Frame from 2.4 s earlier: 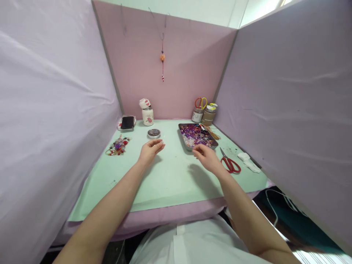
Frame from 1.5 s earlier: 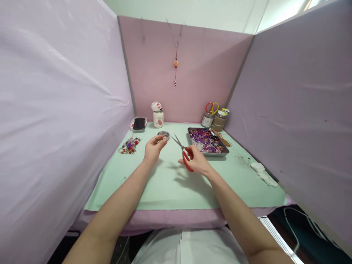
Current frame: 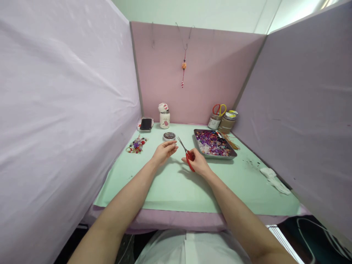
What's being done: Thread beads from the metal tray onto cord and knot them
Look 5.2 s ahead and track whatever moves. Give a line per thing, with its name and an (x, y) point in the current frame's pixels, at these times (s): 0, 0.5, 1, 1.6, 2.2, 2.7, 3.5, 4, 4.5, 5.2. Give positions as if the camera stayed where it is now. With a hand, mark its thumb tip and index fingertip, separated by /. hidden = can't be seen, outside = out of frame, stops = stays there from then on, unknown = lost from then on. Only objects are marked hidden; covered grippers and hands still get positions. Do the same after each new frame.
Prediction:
red-handled scissors: (188, 154) (187, 156) (187, 157) (190, 155) (246, 165) (240, 168) stops
left hand: (176, 144)/(176, 142) (177, 145)/(175, 143) (178, 147)/(178, 147) (179, 148)/(178, 147) (179, 148)/(178, 146) (179, 150)/(179, 147) (179, 158)/(183, 156) (182, 156)/(182, 156) (172, 146)/(172, 148) (169, 146)/(169, 148)
right hand: (183, 158)/(189, 156) (184, 162)/(190, 158) (183, 162)/(190, 160) (186, 158)/(194, 158) (246, 169)/(250, 170) (242, 167)/(248, 169) (222, 140)/(224, 141) (222, 129)/(222, 131) (214, 128)/(211, 129) (205, 141)/(200, 143)

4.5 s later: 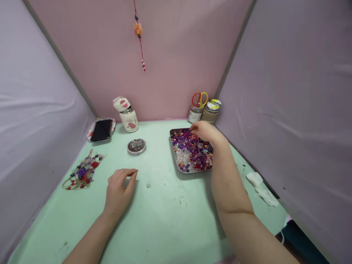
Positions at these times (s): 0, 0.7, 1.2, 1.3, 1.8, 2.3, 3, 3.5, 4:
thin tan cord: hidden hidden hidden hidden hidden hidden (206, 121) (185, 91) (77, 164)
left hand: (134, 175)/(136, 174) (132, 172)/(133, 173) (152, 189)/(152, 180) (152, 190)/(153, 180) (151, 189)/(153, 181) (151, 188)/(152, 181) (151, 189)/(152, 180) (147, 187)/(148, 178) (134, 178)/(144, 182)
right hand: (193, 133)/(190, 132) (184, 147)/(178, 149) (197, 135)/(194, 132) (200, 130)/(197, 128) (198, 131)/(195, 130) (195, 133)/(195, 134) (209, 92)/(210, 96) (188, 15)/(197, 22) unknown

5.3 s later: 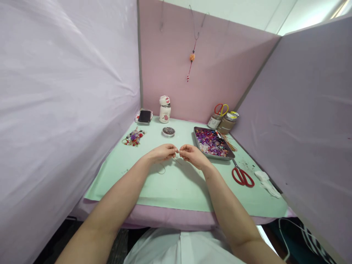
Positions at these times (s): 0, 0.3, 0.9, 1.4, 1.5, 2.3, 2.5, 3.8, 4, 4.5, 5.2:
thin tan cord: (163, 166) (163, 165) (163, 163) (163, 165) (162, 165) (163, 166) (163, 166) (192, 171) (177, 157) (180, 150) (181, 152)
left hand: (180, 149)/(178, 153) (177, 151)/(176, 152) (179, 146)/(176, 146) (179, 147)/(178, 148) (179, 147)/(178, 147) (181, 146)/(178, 148) (181, 147)/(179, 149) (175, 160)/(174, 162) (176, 156)/(175, 158) (177, 148)/(179, 146) (177, 153)/(184, 149)
right hand: (178, 151)/(181, 151) (181, 155)/(182, 155) (179, 154)/(178, 157) (184, 146)/(183, 149) (183, 146)/(183, 148) (181, 145)/(180, 146) (181, 144)/(180, 146) (199, 142)/(197, 140) (178, 152)/(175, 154) (183, 152)/(185, 157) (181, 153)/(180, 156)

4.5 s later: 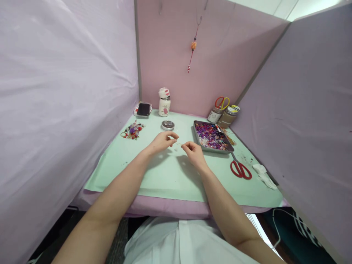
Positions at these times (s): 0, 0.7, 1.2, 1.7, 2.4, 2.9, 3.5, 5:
thin tan cord: (179, 144) (180, 146) (181, 146) (181, 147) (181, 149) (180, 151) (178, 147) (182, 147)
left hand: (176, 141)/(178, 139) (176, 146)/(183, 142) (179, 146)/(181, 147) (180, 145)/(180, 148) (180, 148)/(179, 150) (179, 152)/(178, 154) (179, 144)/(177, 145) (180, 145)/(182, 147)

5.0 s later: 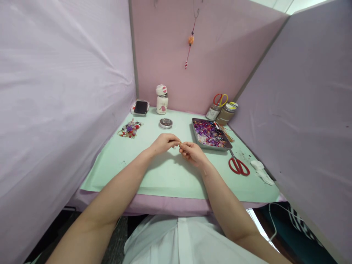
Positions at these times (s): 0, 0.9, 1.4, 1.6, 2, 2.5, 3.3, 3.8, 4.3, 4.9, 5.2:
thin tan cord: (180, 145) (179, 147) (178, 146) (176, 147) (173, 149) (166, 156) (173, 146) (174, 146) (176, 147) (180, 148) (182, 151)
left hand: (178, 143)/(180, 144) (180, 141)/(180, 144) (181, 141)/(181, 143) (179, 139)/(178, 141) (179, 140)/(178, 143) (179, 139)/(176, 142) (176, 135)/(176, 136) (176, 137)/(177, 138) (178, 138)/(179, 139) (181, 142)/(181, 145) (181, 145)/(182, 148)
right hand: (180, 144)/(182, 148) (183, 141)/(183, 143) (179, 143)/(179, 146) (183, 142)/(182, 141) (179, 147)/(170, 146) (167, 154)/(164, 156) (176, 144)/(177, 150) (175, 146)/(176, 151) (178, 142)/(179, 147) (184, 140)/(185, 140) (192, 135)/(194, 136)

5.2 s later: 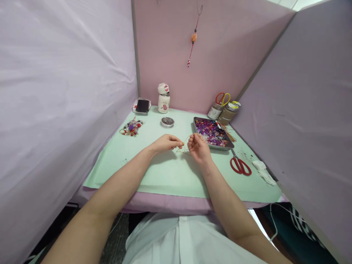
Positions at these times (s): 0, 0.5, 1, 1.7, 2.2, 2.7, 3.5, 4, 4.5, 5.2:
thin tan cord: (183, 150) (187, 151) (180, 145) (178, 145) (179, 147) (179, 146) (179, 148) (179, 148) (182, 142) (185, 146)
left hand: (183, 144)/(183, 147) (185, 148)/(184, 151) (182, 140)/(184, 142) (184, 137)/(184, 138) (182, 139)/(183, 140) (183, 139)/(183, 140) (180, 136)/(179, 137) (183, 141)/(181, 141) stops
right hand: (194, 134)/(196, 135) (203, 132)/(205, 132) (189, 137)/(193, 138) (191, 137)/(191, 135) (186, 138)/(187, 137) (183, 139)/(184, 141) (185, 140)/(185, 142) (184, 142)/(184, 142) (184, 143)/(185, 144) (190, 138)/(192, 140)

